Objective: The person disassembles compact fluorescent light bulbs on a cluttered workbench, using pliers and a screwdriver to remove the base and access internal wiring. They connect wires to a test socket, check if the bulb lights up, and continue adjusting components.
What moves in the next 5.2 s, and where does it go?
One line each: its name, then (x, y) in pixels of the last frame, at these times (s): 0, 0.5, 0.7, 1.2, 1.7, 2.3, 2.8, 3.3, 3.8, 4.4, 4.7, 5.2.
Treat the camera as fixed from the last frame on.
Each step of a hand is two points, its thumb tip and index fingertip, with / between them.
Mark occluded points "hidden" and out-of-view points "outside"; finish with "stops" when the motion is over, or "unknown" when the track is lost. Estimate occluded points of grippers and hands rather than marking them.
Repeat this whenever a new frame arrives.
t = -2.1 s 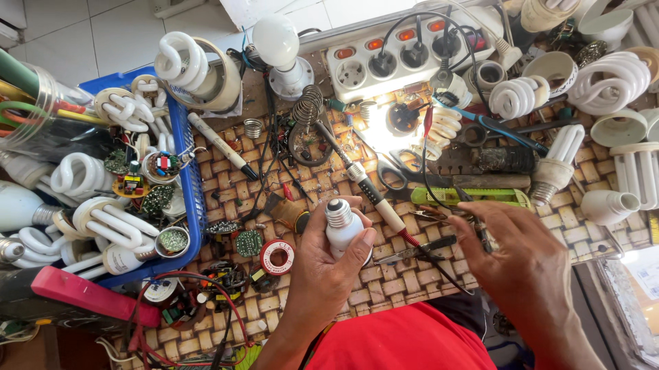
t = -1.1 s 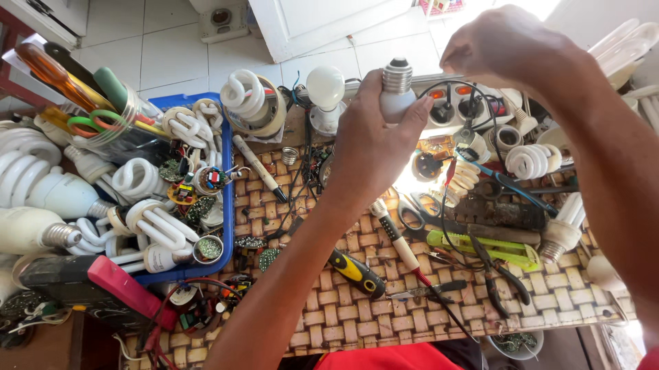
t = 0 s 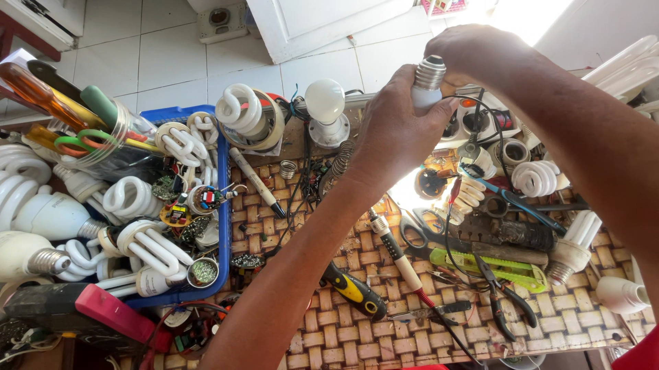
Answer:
small white spiral CFL bulb: (427, 90) (426, 95) (423, 103) (398, 178) (420, 263) (450, 287) (407, 313) (390, 305) (383, 304) (367, 340) (356, 338) (346, 348)
metal screw base cap: (430, 71) (429, 74) (427, 83) (407, 155) (428, 239) (459, 269) (416, 300) (397, 289) (386, 283) (377, 323) (367, 321) (359, 334)
wooden-handled knife: (492, 250) (492, 250) (492, 250) (492, 250) (492, 250) (492, 250) (485, 254) (512, 260) (471, 288) (407, 332) (386, 333) (370, 349)
left hand: (457, 98)/(436, 92) (459, 103)/(437, 87) (458, 112)/(438, 98) (439, 199)/(416, 168) (454, 278)/(437, 257) (484, 306)/(466, 281) (433, 329)/(434, 301) (420, 321)/(413, 296) (410, 319)/(405, 287) (390, 345)/(381, 312) (376, 344)/(374, 306) (370, 353)/(363, 320)
right hand: (451, 76)/(443, 74) (441, 75)/(440, 82) (435, 73)/(438, 74) (501, 152)/(511, 144) (590, 238)/(585, 225) (519, 266)/(518, 253) (512, 267)/(526, 258) (539, 275)/(550, 261) unknown

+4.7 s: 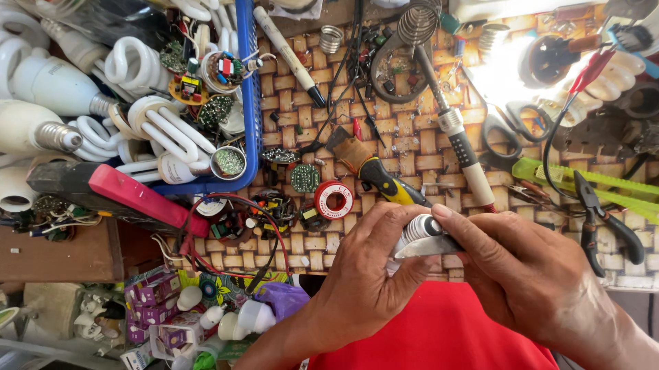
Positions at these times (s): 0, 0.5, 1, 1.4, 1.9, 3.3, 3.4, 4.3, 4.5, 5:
small white spiral CFL bulb: (405, 248) (389, 256) (387, 261) (384, 273) (391, 274) (384, 252) (385, 255) (412, 246) (443, 232) (429, 228)
metal screw base cap: (422, 229) (406, 243) (403, 246) (396, 265) (399, 270) (392, 241) (394, 235) (414, 202) (449, 187) (430, 188)
black needle-nose pliers: (600, 219) (600, 219) (600, 219) (600, 219) (600, 219) (600, 219) (600, 219) hidden hidden (620, 217)
wooden-handled knife: (443, 246) (419, 261) (415, 261) (410, 287) (408, 290) (392, 253) (391, 244) (537, 190) (577, 206) (513, 199)
left hand: (433, 258)/(431, 213) (419, 265)/(414, 228) (422, 266)/(412, 229) (432, 318)/(407, 252) (436, 303)/(397, 258) (416, 262)/(402, 240) (415, 252)/(409, 237) (436, 235)/(434, 198) (465, 219)/(466, 188) (458, 222)/(451, 191)
right hand: (466, 256)/(445, 215) (454, 263)/(429, 232) (449, 267)/(420, 230) (429, 287)/(409, 241) (425, 293)/(411, 246) (428, 267)/(403, 229) (433, 257)/(407, 222) (560, 216)/(563, 169) (623, 236)/(616, 187) (533, 227)/(544, 185)

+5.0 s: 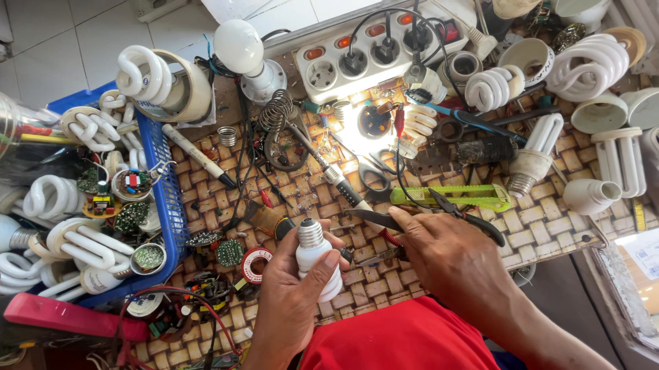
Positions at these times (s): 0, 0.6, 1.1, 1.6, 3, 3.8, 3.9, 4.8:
small white spiral CFL bulb: (318, 264) (329, 255) (343, 246) (341, 243) (333, 253) (266, 295) (263, 296) (268, 284)
metal screw base cap: (310, 232) (325, 225) (344, 218) (342, 217) (333, 228) (278, 273) (275, 273) (279, 259)
wooden-handled knife: (389, 222) (375, 218) stops
ring-headed metal crimping tool: (499, 122) (499, 122) (501, 111) (516, 99) (633, 146) (395, 235) (388, 238) (362, 245)
left hand: (335, 253)/(331, 230) (352, 248)/(349, 228) (371, 244)/(366, 235) (370, 242)/(365, 233) (361, 254)/(355, 236) (299, 299)/(271, 265) (296, 296)/(266, 265) (291, 287)/(277, 264)
right hand: (401, 240)/(394, 206) (499, 157)/(482, 138) (519, 125)/(503, 110) (560, 110)/(538, 87) outside/(629, 181) (359, 270)/(338, 259) (356, 273)/(332, 255) (346, 274)/(316, 262)

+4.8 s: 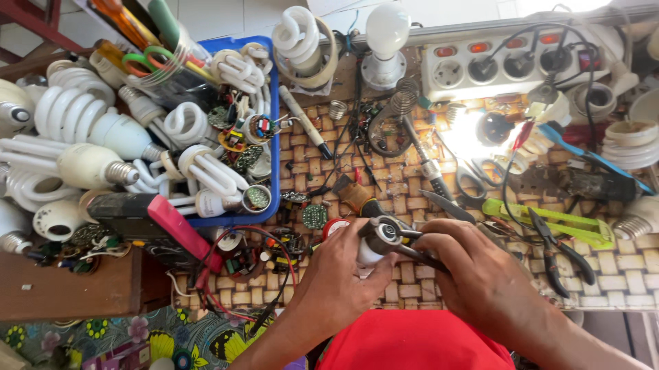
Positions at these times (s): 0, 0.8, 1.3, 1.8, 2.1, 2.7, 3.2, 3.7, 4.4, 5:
small white spiral CFL bulb: (371, 252) (354, 252) (395, 268) (381, 283) (375, 246) (385, 340) (375, 307) (354, 283) (366, 279) (375, 276)
metal screw base cap: (386, 232) (379, 245) (415, 260) (402, 274) (399, 230) (408, 332) (399, 265) (358, 271) (360, 271) (366, 277)
ring-headed metal crimping tool: (420, 250) (402, 251) (438, 255) (431, 265) (430, 242) (433, 310) (444, 279) (445, 205) (423, 207) (423, 207)
left hand: (394, 260)/(381, 236) (386, 263)/(381, 256) (434, 296)/(421, 276) (410, 314)/(399, 302) (414, 268)/(402, 247) outside/(407, 368) (414, 314)/(408, 314) (390, 299)/(373, 286) (382, 281)/(364, 260) (390, 281)/(373, 262)
right hand: (442, 264)/(419, 244) (427, 255)/(414, 227) (457, 248)/(433, 223) (448, 254)/(420, 232) (452, 249)/(424, 223) (442, 293)/(416, 266) (459, 271)/(422, 243) (445, 232)/(446, 196) (389, 279)/(380, 250) (397, 284)/(383, 267)

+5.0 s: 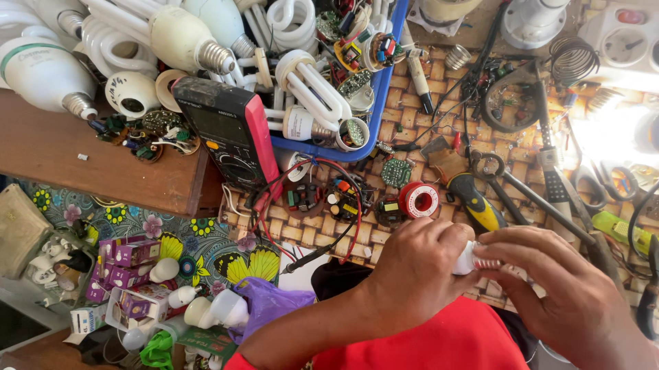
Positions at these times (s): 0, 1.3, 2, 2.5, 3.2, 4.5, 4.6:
small white spiral CFL bulb: (463, 258) (465, 253) (471, 262) (468, 256) (468, 228) outside outside
metal screw base cap: (487, 261) (467, 224) stops
left hand: (479, 268)/(467, 243) (506, 269)/(487, 238) (498, 281)/(491, 245) (484, 278)/(488, 226) (487, 262)/(458, 201) outside outside
right hand: (493, 275)/(483, 252) (502, 267)/(495, 248) (502, 272)/(507, 273) (526, 257)/(528, 251) (577, 270)/(555, 242) outside outside

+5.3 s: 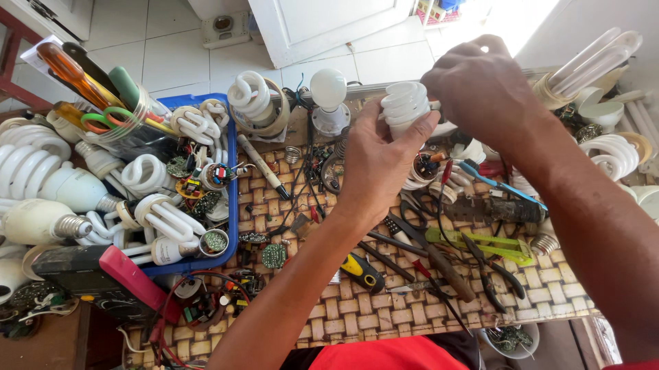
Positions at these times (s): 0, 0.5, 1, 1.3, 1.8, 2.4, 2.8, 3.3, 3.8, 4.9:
small white spiral CFL bulb: (406, 111) (378, 150) (391, 169) (378, 189) (357, 209) (321, 253) (313, 257) (292, 253) (299, 252) (364, 228)
wire stripper with black taped handles: (494, 210) (494, 210) (494, 210) (483, 206) (510, 209) (381, 277) (360, 288) (378, 260) (369, 236) (399, 261)
black power plug: (443, 116) (468, 114) (455, 137) (455, 137) (455, 137) (455, 137) (455, 137) (455, 137) hidden hidden
left hand: (433, 119)/(412, 96) (402, 156)/(393, 131) (412, 175)/(409, 156) (394, 192)/(392, 179) (376, 233)/(374, 213) (345, 270)/(335, 240) (338, 272)/(330, 249) (311, 263)/(319, 264) (308, 252)/(326, 251) (375, 235)/(361, 216)
right hand: (435, 96)/(428, 100) (496, 100)/(486, 118) (494, 192)/(487, 182) (502, 223)/(486, 186) (510, 222)/(510, 196) (382, 288)/(371, 258) (369, 300)/(350, 271) (381, 276)/(371, 243) (375, 251)/(369, 224) (441, 172)/(453, 164)

